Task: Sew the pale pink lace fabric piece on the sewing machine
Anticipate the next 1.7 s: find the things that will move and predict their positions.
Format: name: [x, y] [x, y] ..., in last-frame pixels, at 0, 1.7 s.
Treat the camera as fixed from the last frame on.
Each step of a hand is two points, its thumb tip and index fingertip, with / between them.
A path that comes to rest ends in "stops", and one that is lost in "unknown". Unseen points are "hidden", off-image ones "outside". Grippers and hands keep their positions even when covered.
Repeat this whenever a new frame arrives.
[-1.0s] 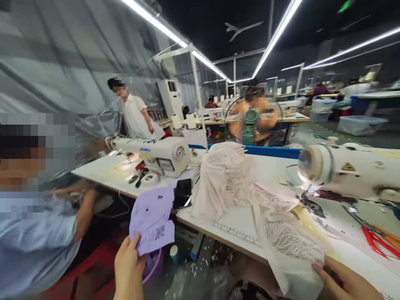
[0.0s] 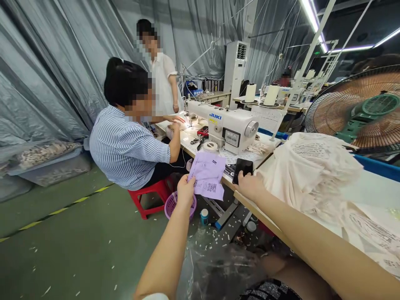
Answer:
purple paper ticket: [208, 174] [244, 170]
black smartphone: [243, 171] [258, 171]
pale pink lace fabric piece: [374, 238] outside
left hand: [197, 176]/[194, 177] outside
right hand: [235, 184]/[240, 173] outside

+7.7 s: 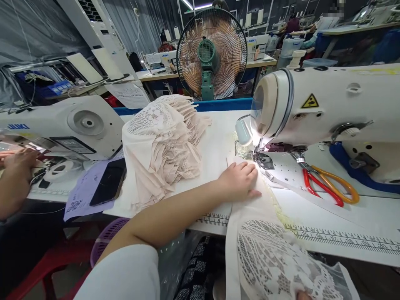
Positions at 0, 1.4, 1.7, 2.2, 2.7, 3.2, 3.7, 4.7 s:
pale pink lace fabric piece: [270, 248] [275, 242] [273, 238] [270, 225] [259, 209] [255, 198] [252, 196] [241, 202]
left hand: [263, 195]/[257, 170] [256, 182]/[257, 173] [256, 181]/[257, 174] [262, 191]/[261, 184] [269, 189]/[265, 187] [265, 181]/[263, 179] [264, 179]/[261, 173] [241, 183]/[255, 184]

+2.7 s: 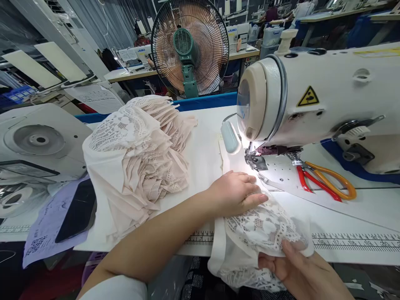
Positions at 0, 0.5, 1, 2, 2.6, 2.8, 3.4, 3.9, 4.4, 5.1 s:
pale pink lace fabric piece: [258, 227] [252, 214] [247, 209] [236, 215] [236, 223] [233, 218] [225, 202] [222, 192] [220, 185] [219, 185]
left hand: [265, 200]/[261, 194] [261, 191]/[258, 185] [259, 188]/[255, 178] [235, 193]/[249, 191] [253, 220]/[261, 210] [255, 215]/[260, 205] [244, 189]/[253, 189] [234, 173]/[246, 174] [236, 164]/[242, 164] [239, 178]/[238, 177]
right hand: [284, 235]/[277, 261] [285, 222]/[267, 223] [275, 215]/[251, 211] [270, 231]/[253, 212] [275, 202]/[265, 205] [274, 203]/[264, 204] [272, 201]/[257, 196] stops

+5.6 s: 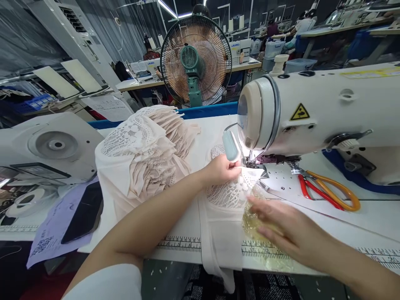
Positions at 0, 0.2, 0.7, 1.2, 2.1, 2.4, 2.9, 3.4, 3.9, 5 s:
pale pink lace fabric piece: [225, 192] [227, 196] [239, 207] [238, 202] [237, 196] [238, 194] [236, 184] [232, 173] [232, 166] [231, 163]
left hand: [240, 172]/[235, 172] [234, 172]/[234, 172] [249, 179]/[239, 189] [244, 184]/[243, 181] [242, 176]/[240, 177] [239, 174]/[237, 173] [236, 209]/[230, 167] [230, 189]/[229, 156] [224, 177]/[222, 151] [258, 227]/[256, 209]
right hand: [260, 224]/[244, 201] [246, 221]/[237, 215] [263, 220]/[260, 229] [259, 215]/[260, 226] [259, 202]/[261, 213] [260, 198]/[258, 207] [262, 207]/[253, 199] [253, 198]/[249, 179] [263, 211]/[253, 196] [276, 221]/[264, 214]

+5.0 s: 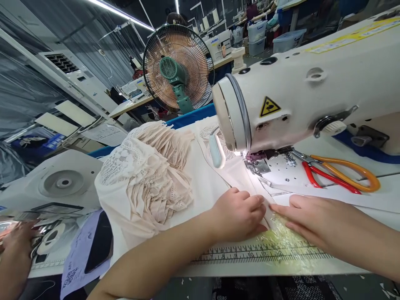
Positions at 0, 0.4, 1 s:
pale pink lace fabric piece: [229, 165] [228, 163] [219, 151]
left hand: [267, 230]/[263, 209] [260, 221]/[255, 201] [247, 196]/[250, 184]
right hand: [286, 219]/[273, 213] [276, 206]/[263, 198] [268, 195]/[258, 180]

